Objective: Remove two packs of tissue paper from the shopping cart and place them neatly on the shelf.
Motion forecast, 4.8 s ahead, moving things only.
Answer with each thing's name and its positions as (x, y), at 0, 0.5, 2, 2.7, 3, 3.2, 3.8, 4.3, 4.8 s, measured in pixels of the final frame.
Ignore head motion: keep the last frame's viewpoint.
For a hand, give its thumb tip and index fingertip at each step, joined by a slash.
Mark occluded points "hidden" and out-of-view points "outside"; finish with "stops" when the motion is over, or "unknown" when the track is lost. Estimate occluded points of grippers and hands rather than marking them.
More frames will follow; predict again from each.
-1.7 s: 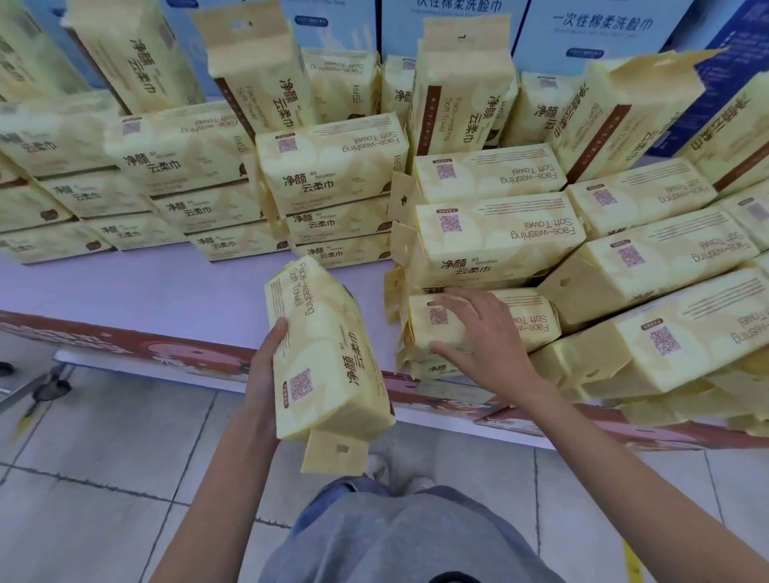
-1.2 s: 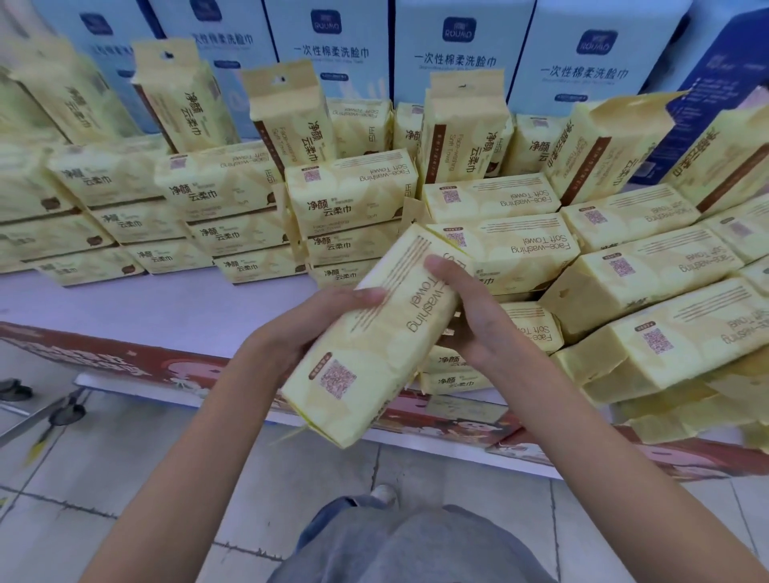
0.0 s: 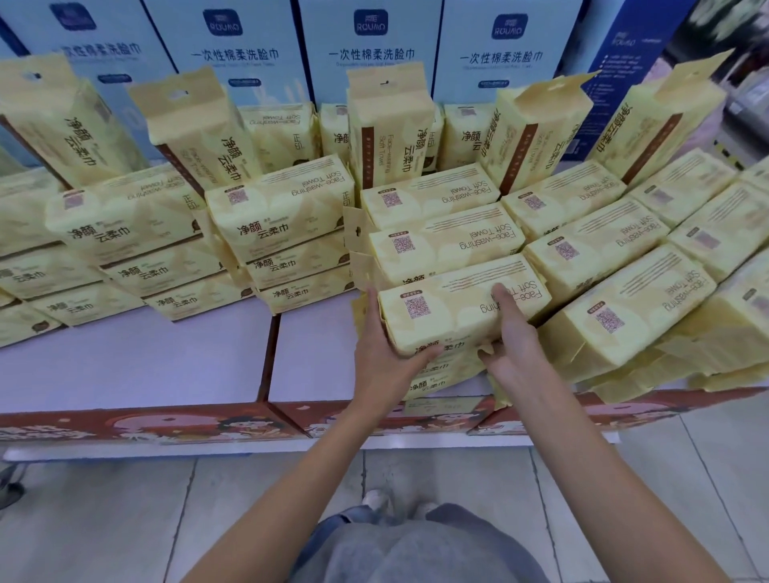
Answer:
left hand: (447, 346)/(373, 282) (446, 359)/(408, 334) outside outside outside outside outside outside outside
right hand: (488, 285)/(487, 304) (486, 280)/(479, 302) (439, 549)/(412, 502) outside outside outside outside outside outside

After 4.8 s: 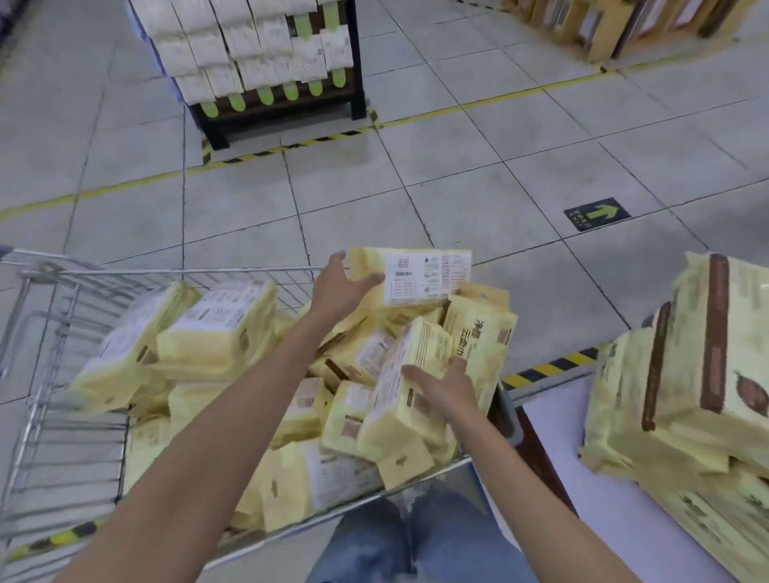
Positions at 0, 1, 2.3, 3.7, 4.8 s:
yellow tissue pack: (411, 276) (371, 281) (428, 569) outside hidden
yellow tissue pack: (406, 391) (410, 398) outside hidden hidden
left hand: (382, 272)/(343, 252) (357, 268)/(335, 273) (371, 561)/(393, 558) unknown
right hand: (401, 365)/(453, 353) (407, 369)/(446, 365) outside unknown

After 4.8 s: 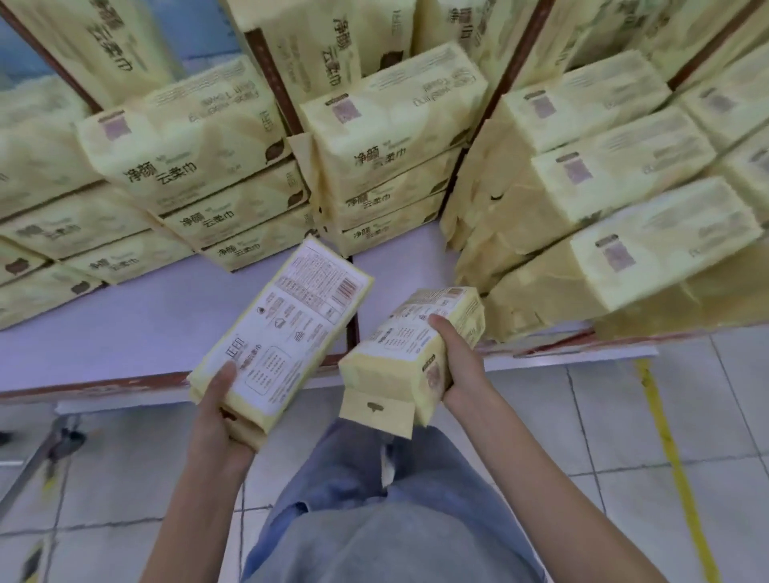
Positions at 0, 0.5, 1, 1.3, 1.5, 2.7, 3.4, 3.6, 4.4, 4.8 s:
yellow tissue pack: (282, 337) (234, 317) (266, 309) (281, 304) (292, 301) (355, 260) (375, 239) (385, 227) (407, 215) (409, 216)
yellow tissue pack: (412, 351) (407, 277) (402, 250) (411, 244) (413, 241) hidden hidden hidden hidden (411, 266)
left hand: (234, 363)/(252, 345) (190, 350)/(203, 332) (226, 339)/(238, 325) (240, 333)/(253, 321) (249, 331)/(262, 319) (295, 270)/(281, 238) (352, 279)/(321, 236) (361, 275)/(325, 230) (383, 236)/(337, 218) (378, 238)/(335, 232)
right hand: (420, 320)/(425, 332) (390, 243)/(428, 277) (396, 227)/(424, 257) (408, 224)/(436, 253) (403, 233)/(414, 257) (413, 205)/(390, 228) (420, 191)/(431, 207) (430, 194)/(438, 194) (444, 189)/(445, 207) (432, 223)/(425, 225)

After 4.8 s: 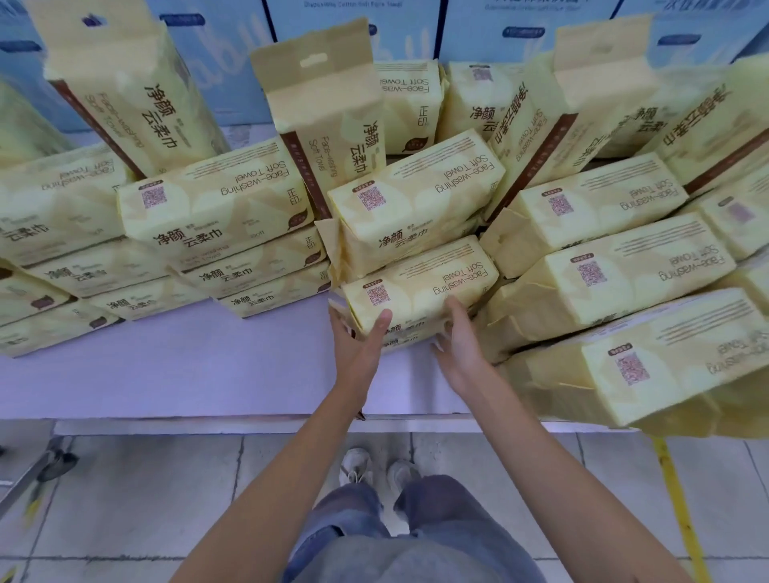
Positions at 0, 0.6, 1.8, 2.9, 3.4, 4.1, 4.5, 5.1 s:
left hand: (388, 310)/(347, 295) (318, 580)/(304, 563) outside outside outside outside outside outside
right hand: (443, 297)/(436, 295) (382, 481)/(378, 465) outside outside outside outside outside outside

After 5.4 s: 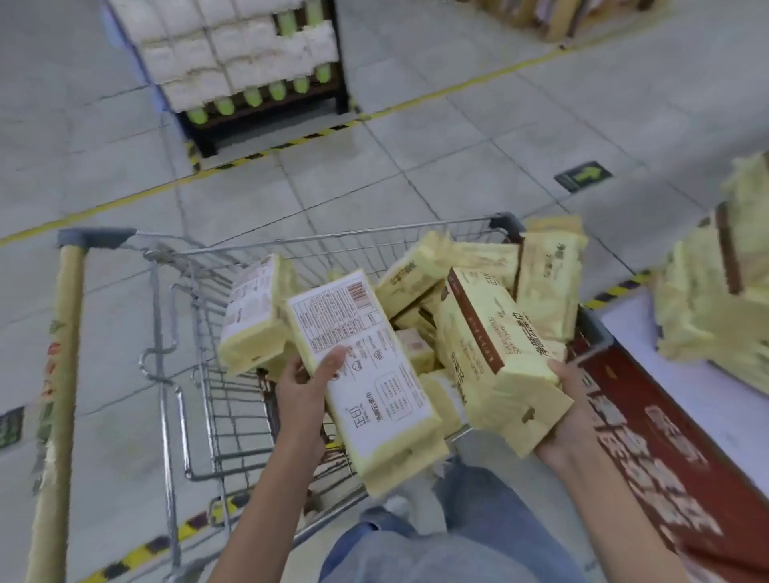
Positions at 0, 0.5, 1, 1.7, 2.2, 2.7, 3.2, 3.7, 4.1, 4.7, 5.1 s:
yellow tissue pack: (364, 373) (528, 461) outside outside outside outside outside outside outside outside outside
yellow tissue pack: (495, 352) outside outside outside hidden outside outside outside outside outside outside
left hand: (345, 352)/(327, 343) (547, 446)/(532, 422) outside outside outside outside outside outside outside outside outside
right hand: (543, 361)/(509, 352) outside outside unknown

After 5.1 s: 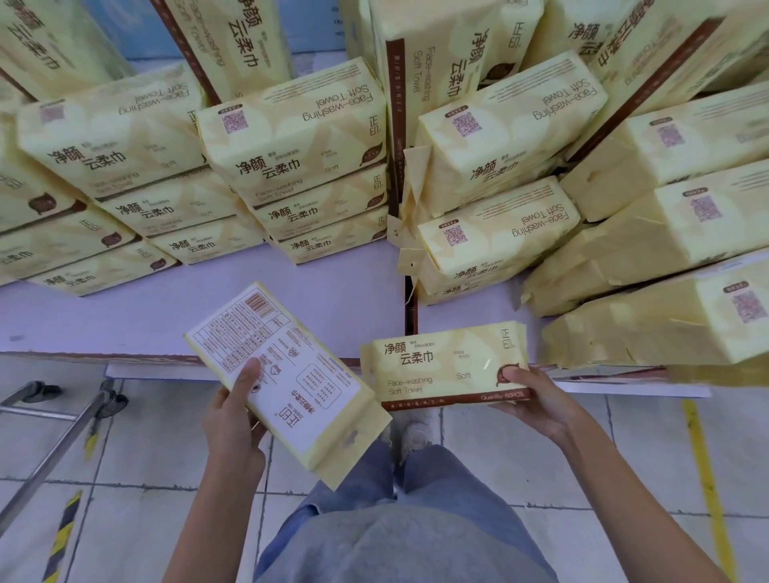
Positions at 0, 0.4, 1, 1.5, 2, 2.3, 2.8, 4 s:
yellow tissue pack: (284, 376) (272, 359) (279, 365) (342, 349) (327, 351) (324, 349) (320, 340) (319, 336)
yellow tissue pack: (448, 365) (524, 296) (487, 226) (487, 224) (501, 215) (513, 207) (516, 204) (534, 198)
left hand: (253, 360)/(251, 360) (241, 345)/(242, 345) (247, 350)/(251, 349) (311, 326)/(314, 326) (296, 330)/(297, 333) (292, 325)/(293, 327) (287, 317)/(289, 318) (291, 314)/(292, 315)
right hand: (503, 375)/(492, 365) (585, 332)/(587, 291) (566, 231)/(557, 211) (589, 190)/(574, 240) (551, 176)/(561, 227) (559, 175)/(563, 211) (531, 169)/(540, 204) (531, 177)/(544, 215)

